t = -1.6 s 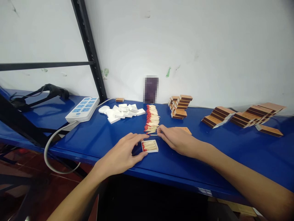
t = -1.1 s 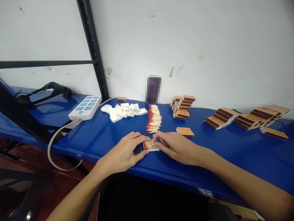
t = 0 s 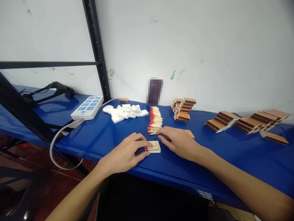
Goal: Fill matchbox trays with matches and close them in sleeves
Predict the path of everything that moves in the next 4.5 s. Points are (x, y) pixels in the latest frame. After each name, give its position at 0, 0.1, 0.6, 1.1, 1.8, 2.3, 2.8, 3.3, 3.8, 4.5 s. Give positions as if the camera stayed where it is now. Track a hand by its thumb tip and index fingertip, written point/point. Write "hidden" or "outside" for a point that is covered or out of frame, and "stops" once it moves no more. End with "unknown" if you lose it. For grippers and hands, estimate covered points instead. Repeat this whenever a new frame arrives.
red-tipped match: hidden hidden (153, 135) (154, 135) (153, 135) (153, 137) (152, 144) hidden hidden hidden
left hand: (149, 152)/(155, 147) (150, 152)/(156, 147) (150, 152)/(156, 142) (150, 152)/(156, 143) (150, 152)/(156, 143) (150, 152)/(157, 142) (149, 153)/(154, 138) (150, 152)/(156, 147) (150, 152)/(155, 145) (151, 152)/(156, 144)
right hand: (159, 136)/(155, 136) (159, 136)/(155, 135) (158, 134)/(155, 135) (158, 133)/(155, 135) (158, 133)/(155, 134) (158, 135)/(158, 138) (157, 142)/(159, 146) (156, 139)/(159, 142) (159, 130)/(157, 132) (157, 130)/(157, 132)

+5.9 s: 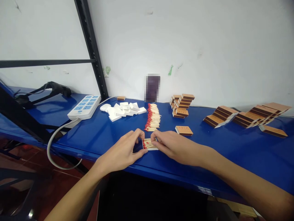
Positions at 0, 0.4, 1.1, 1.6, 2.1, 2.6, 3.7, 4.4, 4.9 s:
brown matchbox sleeve: (184, 131) (178, 137) (167, 148) (166, 144) (164, 144) (160, 145) (154, 150) (221, 114) hidden
left hand: (146, 149)/(144, 142) (147, 148)/(152, 143) (147, 148)/(149, 147) (146, 150)/(149, 145) (146, 151)/(150, 142) (146, 151)/(151, 140) (155, 162)/(150, 145) (127, 126)/(126, 126) (137, 107)/(133, 101)
right hand: (155, 139)/(157, 143) (166, 128)/(165, 126) (170, 157)/(167, 147) (168, 153)/(165, 144) (167, 151)/(160, 141) (160, 154)/(155, 142) (156, 160)/(148, 158) (214, 115)/(216, 116) (198, 113)/(199, 112)

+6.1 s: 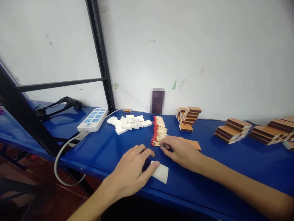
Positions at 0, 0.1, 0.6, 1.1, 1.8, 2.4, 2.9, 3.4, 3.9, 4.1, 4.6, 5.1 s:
white matchbox tray: (159, 172) (158, 171) (158, 165) (159, 163) (159, 164) (157, 161) (158, 164) (159, 164) (158, 166) (158, 166) (158, 165) (156, 162)
red-tipped match: (157, 145) (156, 145) (161, 150) (159, 168) (159, 168) (159, 168) (159, 168) (159, 168) hidden hidden hidden hidden
red-tipped match: hidden hidden hidden hidden (160, 149) (158, 163) hidden hidden hidden hidden hidden hidden
red-tipped match: hidden hidden hidden hidden hidden hidden hidden hidden hidden hidden (157, 147) (154, 165)
left hand: (157, 162)/(156, 158) (157, 171)/(156, 158) (158, 173)/(152, 165) (157, 171)/(153, 161) (158, 171)/(154, 161) (156, 168)/(151, 160) (157, 170)/(154, 161) (157, 171)/(154, 162) (157, 172)/(153, 163) (157, 173)/(153, 164) (157, 172)/(153, 163) (156, 169)/(152, 160)
right hand: (162, 147)/(160, 149) (162, 146)/(161, 149) (167, 149)/(168, 153) (168, 144)/(164, 145) (166, 147)/(167, 151) (163, 153)/(163, 159) (164, 144)/(164, 148) (167, 145)/(167, 147) (162, 145)/(162, 147) (161, 145)/(162, 147) (161, 146)/(164, 150) (162, 165)/(163, 167)

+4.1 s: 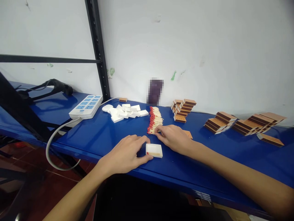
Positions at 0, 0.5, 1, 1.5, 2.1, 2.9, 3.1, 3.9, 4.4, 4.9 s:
red-tipped match: hidden (153, 135) (151, 150) (153, 151) (153, 151) hidden hidden hidden hidden hidden
right hand: (157, 133)/(157, 135) (157, 133)/(159, 137) (158, 150)/(158, 152) (159, 132)/(158, 134) (154, 131)/(157, 133) (157, 132)/(158, 135) (158, 135)/(159, 138) (160, 135)/(157, 136) (157, 132)/(155, 134) (160, 134)/(160, 138)

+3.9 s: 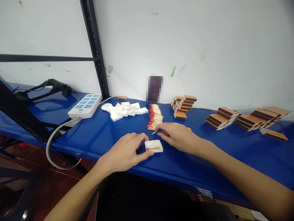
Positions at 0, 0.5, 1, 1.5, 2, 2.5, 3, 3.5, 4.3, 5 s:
red-tipped match: (155, 132) (153, 132) (154, 133) (150, 145) hidden hidden hidden hidden hidden hidden
red-tipped match: hidden hidden hidden hidden hidden hidden hidden (153, 132) (153, 136) (149, 146)
right hand: (160, 133)/(157, 133) (157, 130)/(155, 132) (160, 132)/(160, 136) (155, 144)/(157, 149) (159, 130)/(157, 131) (158, 128)/(157, 130) (157, 129)/(157, 132) (158, 132)/(157, 135) (158, 135)/(158, 138) (155, 146)/(157, 149)

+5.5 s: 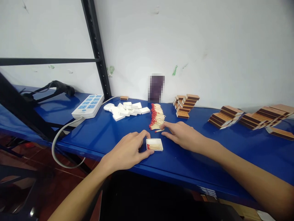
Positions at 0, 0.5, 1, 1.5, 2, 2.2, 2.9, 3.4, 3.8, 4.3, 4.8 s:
red-tipped match: (159, 131) (157, 135) (154, 145) hidden hidden hidden hidden hidden hidden hidden hidden
red-tipped match: hidden hidden hidden hidden hidden hidden hidden (157, 130) (156, 134) (154, 146) hidden
right hand: (163, 133)/(162, 131) (162, 132)/(163, 135) (157, 138)/(159, 141) (158, 129)/(158, 130) (161, 131)/(164, 135) (163, 133)/(166, 137) (163, 132)/(165, 134) (162, 128)/(163, 131) (161, 133)/(161, 137) (161, 128)/(161, 127) (160, 125)/(159, 126)

